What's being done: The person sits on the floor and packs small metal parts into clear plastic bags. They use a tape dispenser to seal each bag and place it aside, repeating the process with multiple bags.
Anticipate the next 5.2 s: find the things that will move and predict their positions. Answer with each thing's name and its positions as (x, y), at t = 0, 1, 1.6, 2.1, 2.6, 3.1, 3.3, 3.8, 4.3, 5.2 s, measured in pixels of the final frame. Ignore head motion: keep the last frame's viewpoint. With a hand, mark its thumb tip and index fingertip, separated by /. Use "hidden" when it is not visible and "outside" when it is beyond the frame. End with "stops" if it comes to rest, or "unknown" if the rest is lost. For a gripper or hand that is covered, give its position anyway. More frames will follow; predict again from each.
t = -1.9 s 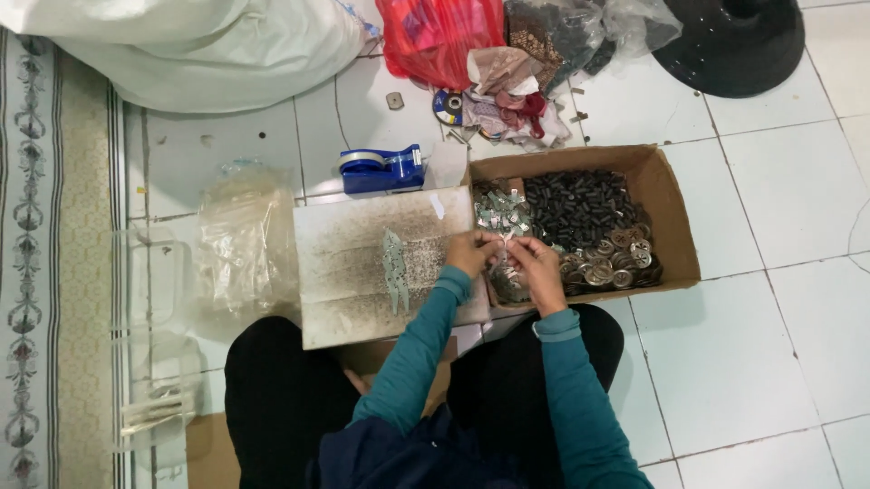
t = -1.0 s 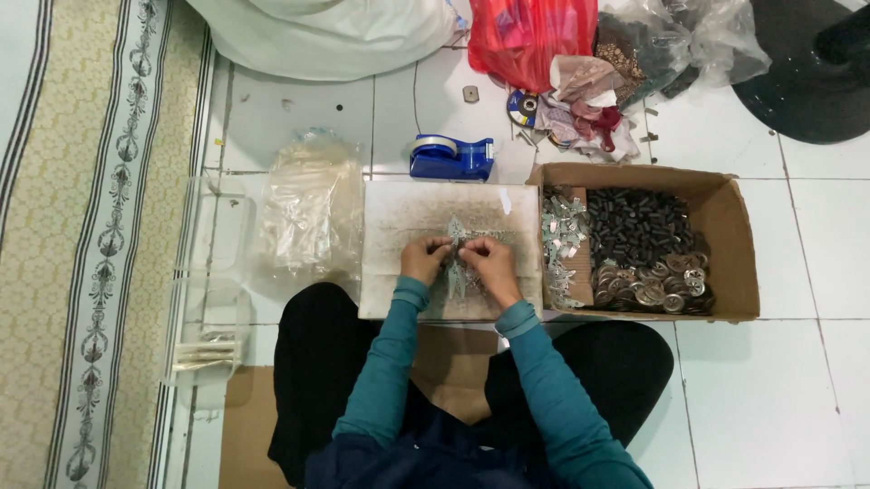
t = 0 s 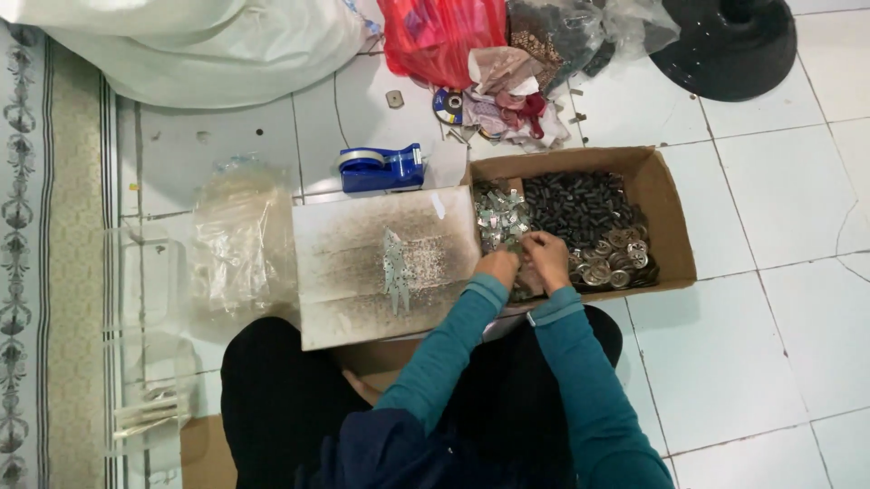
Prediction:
small clear plastic bag: hidden hidden hidden hidden hidden hidden hidden hidden (240, 253) (210, 292)
flat silver metal pieces: hidden hidden (512, 255) (506, 248) (470, 266) (401, 302) (395, 305) (392, 301) (392, 301) hidden
left hand: (505, 262)/(506, 268) (494, 249)/(493, 253) (507, 255)/(506, 250) (501, 248)/(501, 244) (464, 260)/(459, 250) (394, 302)/(389, 288) (389, 302)/(384, 286) (259, 298)/(260, 286) (244, 300)/(236, 289) (254, 293)/(220, 262)
right hand: (524, 244)/(522, 238) (529, 266)/(525, 254) (524, 252)/(521, 252) (509, 252)/(509, 250) (479, 268)/(477, 267) (413, 306)/(415, 301) (410, 305)/(414, 302) (276, 295)/(272, 291) (264, 290)/(254, 288) (247, 286)/(243, 283)

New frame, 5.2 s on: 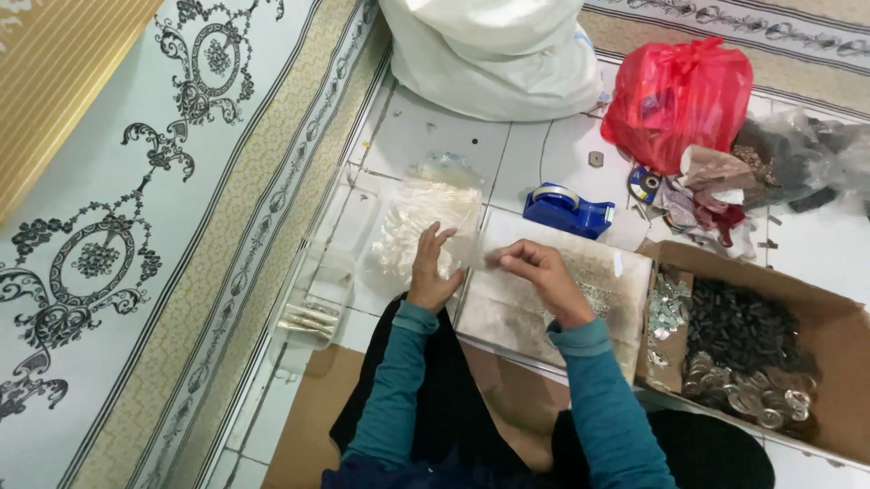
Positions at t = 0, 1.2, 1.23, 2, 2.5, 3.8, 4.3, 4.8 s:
small clear plastic bag: (466, 253) (538, 333) (541, 335) (545, 345) (559, 321) stops
left hand: (464, 268)/(454, 232) (539, 313)/(530, 282) (544, 320)/(533, 284) (529, 341)/(530, 327) (540, 309)/(556, 312) (539, 305)/(553, 290) (532, 316)/(554, 287) (530, 327)/(554, 293)
right hand: (499, 260)/(493, 256) (548, 338)/(558, 335) (548, 339)/(560, 333) (556, 328)/(563, 316) (572, 288)/(578, 276) (583, 305)/(591, 286) (558, 304)/(565, 300) (552, 305)/(557, 307)

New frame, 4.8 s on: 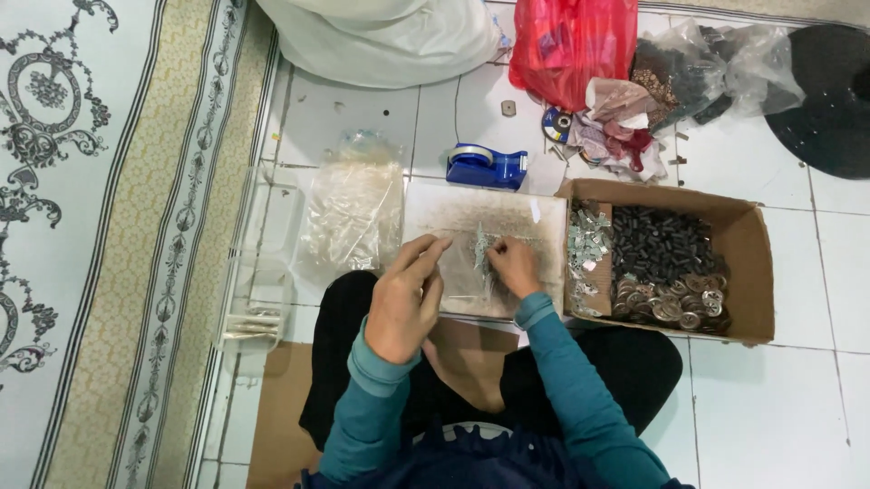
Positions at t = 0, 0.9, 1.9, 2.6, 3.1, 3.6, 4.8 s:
small clear plastic bag: (464, 269) (466, 267) (479, 262) (461, 256) (461, 253) (484, 257) (478, 254)
left hand: (433, 276)/(450, 239) (435, 271)/(452, 235) (459, 252)/(469, 231) (434, 258)/(450, 222) (434, 255)/(448, 222) (456, 254)/(468, 221) (451, 252)/(464, 219)
right hand: (489, 251)/(495, 253) (479, 231)/(488, 229) (507, 220)/(509, 221) (492, 266)/(502, 260) (487, 270)/(493, 267) (512, 245)/(513, 232) (515, 238)/(521, 229)

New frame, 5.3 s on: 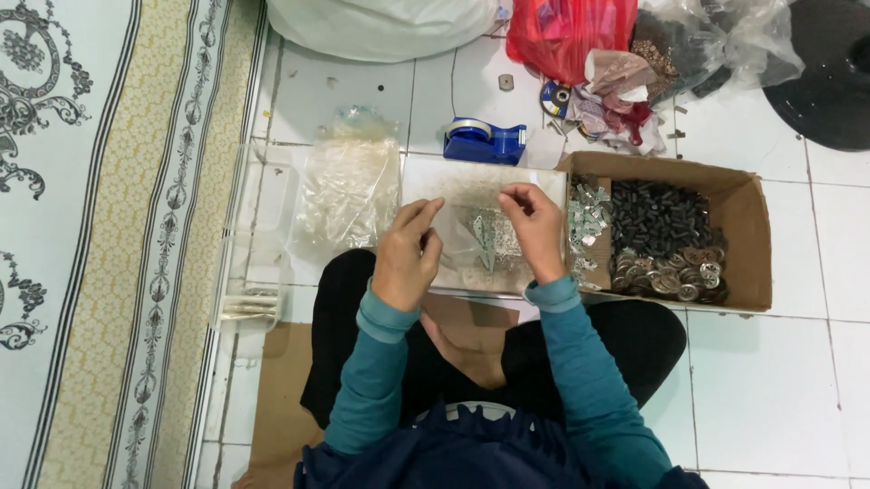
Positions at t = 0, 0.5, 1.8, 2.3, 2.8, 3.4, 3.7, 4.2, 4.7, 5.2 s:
small clear plastic bag: (461, 234) (466, 236) (462, 242) (470, 235) (482, 231) (474, 243) (469, 239) (479, 235) (472, 229) (471, 235)
left hand: (428, 232)/(441, 197) (440, 232)/(452, 201) (433, 247)/(450, 208) (447, 233)/(461, 201) (457, 229)/(471, 197) (446, 253)/(463, 214) (445, 238)/(456, 207) (451, 236)/(464, 201) (444, 234)/(455, 196) (447, 238)/(455, 204)
right hand: (500, 199)/(502, 192) (493, 251)/(500, 247) (490, 256)/(489, 248) (491, 254)/(498, 254) (526, 221)/(523, 215) (496, 218)/(493, 213) (490, 232)/(494, 225) (506, 212)/(508, 208) (498, 202)/(499, 196) (474, 236)/(482, 228)

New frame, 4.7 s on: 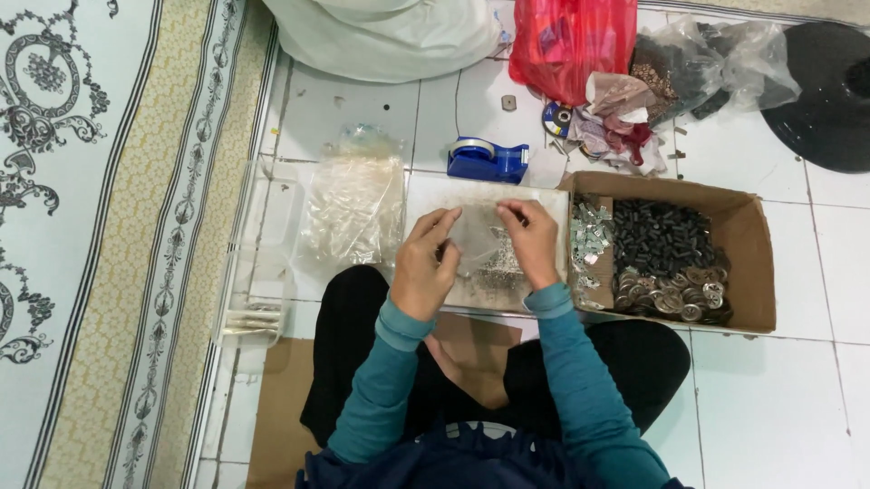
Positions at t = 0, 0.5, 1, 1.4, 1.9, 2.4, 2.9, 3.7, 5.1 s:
left hand: (446, 242)/(458, 205) (449, 246)/(457, 212) (454, 252)/(468, 216) (455, 248)/(468, 213) (457, 250)/(470, 219) (457, 249)/(469, 213) (449, 240)/(461, 204) (457, 241)/(469, 204) (440, 243)/(446, 214)
right hand: (500, 211)/(501, 204) (475, 244)/(483, 236) (476, 246)/(483, 236) (478, 242)/(481, 237) (482, 243)/(485, 235) (500, 226)/(505, 224) (504, 206)/(514, 203) (498, 234)/(502, 237) (491, 233)/(488, 234)

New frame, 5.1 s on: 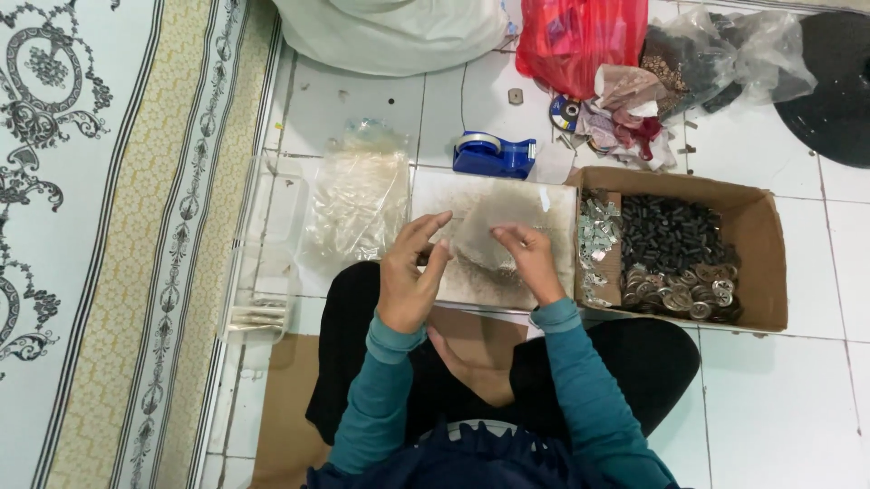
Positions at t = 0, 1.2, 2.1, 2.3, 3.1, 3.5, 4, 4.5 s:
small clear plastic bag: (492, 228) (492, 282) (493, 270) (494, 265) (496, 252) stops
left hand: (442, 240)/(448, 211) (516, 270)/(515, 243) (474, 290)/(489, 274) (466, 306)/(493, 282) (483, 258)/(479, 255) (493, 279)/(490, 270) (489, 282)/(492, 277) (491, 286)/(490, 281)
right hand: (494, 230)/(491, 231) (501, 311)/(491, 299) (508, 300)/(499, 287) (511, 295)/(502, 283) (511, 273)/(520, 253) (515, 281)/(523, 262) (479, 279)/(490, 278) (520, 283)/(545, 240)

